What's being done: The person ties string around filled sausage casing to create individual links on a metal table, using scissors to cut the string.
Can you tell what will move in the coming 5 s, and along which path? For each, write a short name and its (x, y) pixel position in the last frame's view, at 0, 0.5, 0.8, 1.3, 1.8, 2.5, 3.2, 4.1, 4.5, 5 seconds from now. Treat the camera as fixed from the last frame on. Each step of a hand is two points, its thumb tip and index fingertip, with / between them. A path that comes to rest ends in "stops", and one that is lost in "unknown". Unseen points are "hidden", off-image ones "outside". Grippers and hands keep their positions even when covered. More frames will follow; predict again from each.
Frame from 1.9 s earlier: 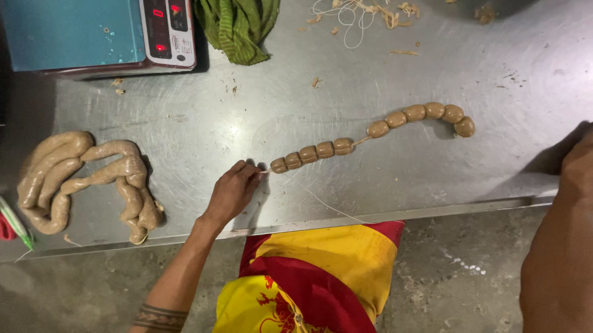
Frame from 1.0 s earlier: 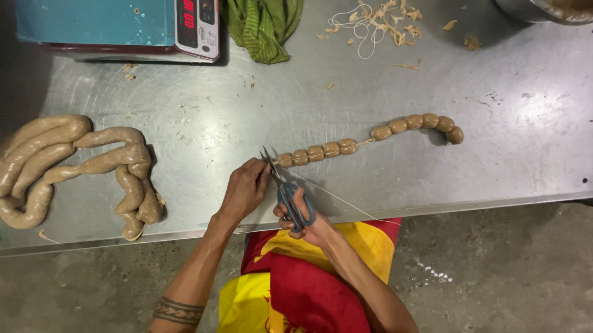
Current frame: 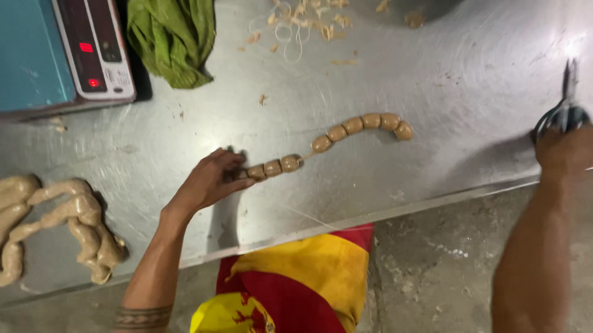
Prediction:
dark-handled scissors: (567, 106) hidden hidden hidden hidden (582, 118) stops
chain of tied sausage links: (320, 145) (391, 129) (442, 124) stops
long filled sausage casing: (51, 217) (51, 217) (51, 217) (39, 220) (18, 194) (163, 166) (127, 156) (149, 180) (147, 186) (148, 188)
length of white string: (310, 218) (309, 212) (316, 196) stops
left hand: (257, 185)/(249, 164) (332, 133)/(319, 120) (258, 126)/(259, 116) (73, 232)/(63, 234) outside (205, 179)/(187, 167) (28, 227)/(16, 208) (218, 158)/(207, 141) (214, 156)/(207, 136) (218, 157)/(208, 141)
right hand: (520, 114)/(554, 105) (438, 133)/(441, 127) (425, 142)/(426, 141) (428, 156)/(425, 160) (424, 162)/(422, 166) (438, 101)/(451, 94) (342, 117)/(338, 99) (315, 76)/(313, 62) outside outside

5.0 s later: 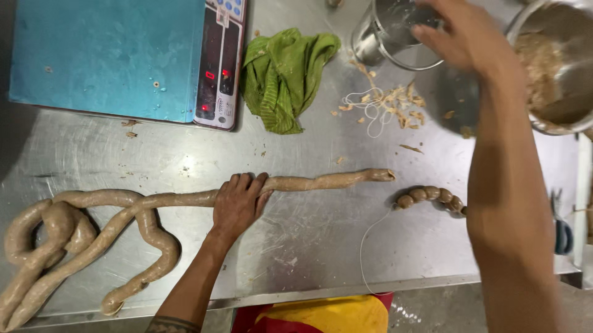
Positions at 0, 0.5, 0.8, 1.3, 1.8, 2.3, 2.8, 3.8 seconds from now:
long filled sausage casing: (167, 200) (158, 206) (158, 227) (158, 229) (164, 231) (148, 198) (159, 204) (157, 202)
length of white string: (361, 252) (361, 252) (361, 252) (361, 252) (361, 252) (361, 252) (361, 252) (391, 225)
left hand: (269, 192)/(263, 175) (245, 210)/(228, 185) (235, 223)/(230, 214) (233, 226)/(232, 210) (237, 225)/(232, 209) (153, 206)/(146, 197) (311, 199)/(333, 175) (332, 238)/(344, 186)
right hand: (415, 36)/(423, 18) (450, 332)/(446, 323) (247, 248)/(251, 212) (308, 175)/(324, 148) (304, 177)/(308, 147) (377, 201)/(391, 179) (333, 204)/(337, 197) (334, 222)/(332, 229)

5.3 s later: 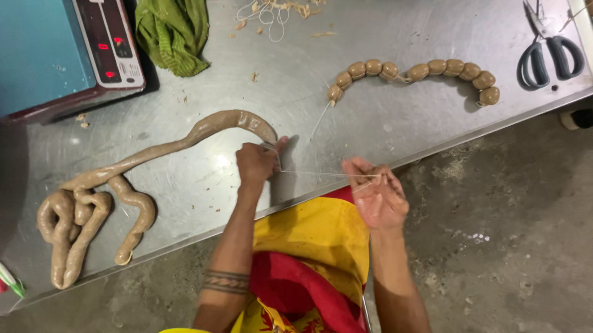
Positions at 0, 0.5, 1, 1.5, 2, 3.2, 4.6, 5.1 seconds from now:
chain of tied sausage links: (416, 72) (416, 72) (416, 72) (371, 130) (366, 119) (355, 119) (348, 124) (348, 124)
long filled sausage casing: (125, 165) (130, 170) (145, 165) (140, 162) (136, 162) (128, 166) stops
length of white string: (320, 174) (327, 152) (351, 143) (381, 161) (365, 194) (320, 184) (290, 176) (292, 196)
left hand: (277, 141)/(272, 157) (262, 144)/(266, 150) (270, 130)/(267, 138) (284, 132)/(282, 140) (277, 162)/(276, 169) (273, 145)/(271, 152) (267, 208)/(272, 194) (274, 168)/(269, 164)
right hand: (374, 186)/(367, 182) (359, 171)/(344, 159) (452, 183)/(436, 169) (510, 209)/(500, 206) (478, 250)/(469, 244) (380, 220)/(373, 217) (300, 218)/(295, 218) (323, 218)/(318, 217)

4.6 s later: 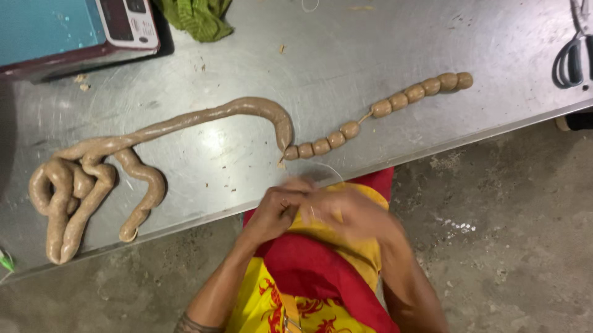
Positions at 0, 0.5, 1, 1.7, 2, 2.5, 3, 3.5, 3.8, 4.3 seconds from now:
dark-handled scissors: (576, 51) (576, 51) (576, 51) (576, 51) (576, 51) (576, 51) (576, 51) (576, 51) (576, 51) (559, 67)
chain of tied sausage links: (379, 110) (379, 110) (375, 103) (378, 112) (378, 112) (380, 111) (377, 112) (385, 111) (382, 114) (376, 129)
long filled sausage casing: (130, 141) (131, 143) (132, 140) (133, 134) (133, 134) (136, 133) (138, 138) (153, 126) (163, 129) (143, 133)
length of white string: (329, 169) (320, 187) (352, 166) (340, 180) (375, 195) (365, 203) (340, 201) (352, 182) hidden hidden
left hand: (285, 195)/(292, 181) (290, 152)/(284, 147) (286, 144)/(288, 157) (267, 187)/(263, 179) (291, 209)/(305, 203) (295, 166)/(288, 161) (294, 175)/(287, 177) (282, 173)/(284, 173) (292, 190)/(285, 172) (275, 192)/(277, 192)
right hand: (322, 209)/(316, 209) (341, 208)/(333, 206) (422, 201)/(412, 199) (390, 237)/(381, 234) (311, 186)/(303, 182) (317, 214)/(313, 201) (389, 210)/(382, 210) (420, 206)/(415, 205) (493, 176)/(494, 179) (545, 45)/(550, 51)

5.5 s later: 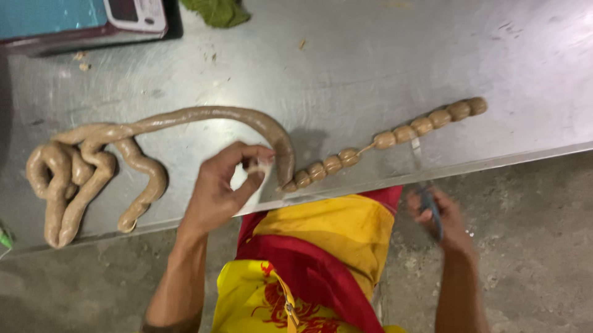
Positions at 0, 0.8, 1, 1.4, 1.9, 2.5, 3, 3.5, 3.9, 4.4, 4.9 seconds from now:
dark-handled scissors: (424, 190) outside stops
chain of tied sausage links: (382, 141) (371, 147) (380, 135) (415, 80) (444, 93) stops
long filled sausage casing: (130, 130) (116, 135) (110, 145) (116, 153) (138, 166) (133, 165) (142, 163) (145, 173) (175, 153) (145, 167) (146, 160)
length of white string: hidden hidden hidden (356, 154) (356, 154) (356, 154) (369, 172) (375, 130) (399, 190) (405, 102) (370, 193)
left hand: (258, 171)/(265, 154) (217, 145)/(200, 133) (189, 144)/(177, 154) (144, 125)/(130, 135) (244, 126)/(235, 124) (263, 153)/(245, 134) (310, 103)/(320, 98) (304, 105)/(337, 92) (307, 101)/(332, 93) (306, 112)/(299, 61) (304, 97)/(302, 81)
right hand: (427, 203)/(417, 197) (410, 148)/(410, 122) (456, 115)/(463, 101) (500, 88)/(502, 76) (364, 87)/(371, 70) (364, 140)/(380, 134) (416, 242)/(415, 240) (398, 160)/(405, 152) (519, 319)/(513, 309) (444, 85)/(464, 70) (436, 290)/(431, 273)

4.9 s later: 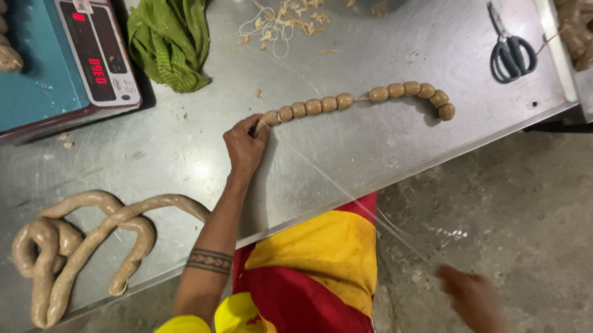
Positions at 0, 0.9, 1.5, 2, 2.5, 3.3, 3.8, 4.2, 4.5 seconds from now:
chain of tied sausage links: (376, 94) (376, 94) (376, 94) (376, 94) (376, 94) (376, 94) (376, 94) (376, 94) (364, 104)
long filled sausage casing: (134, 210) (152, 205) (151, 218) (143, 205) (143, 219) (135, 213) (132, 217) (122, 221) (120, 223)
length of white string: (352, 199) (332, 168) (372, 203) (357, 120) (396, 229) (413, 145) (310, 191) (328, 187) (326, 187)
left hand: (268, 126)/(263, 113) (269, 133)/(262, 122) (257, 121)/(250, 127) (270, 144)/(268, 145) (265, 132)/(263, 135) (246, 125)/(249, 115) (269, 155)/(271, 132) (257, 132)/(256, 122) (266, 137)/(262, 123)
right hand: (437, 275)/(429, 260) (441, 115)/(469, 95) (527, 303)/(511, 299) (369, 92)/(388, 66) (459, 304)/(451, 305) (312, 119)/(308, 106) (338, 233)/(340, 209) (259, 159)/(266, 142) (258, 161)/(258, 157)

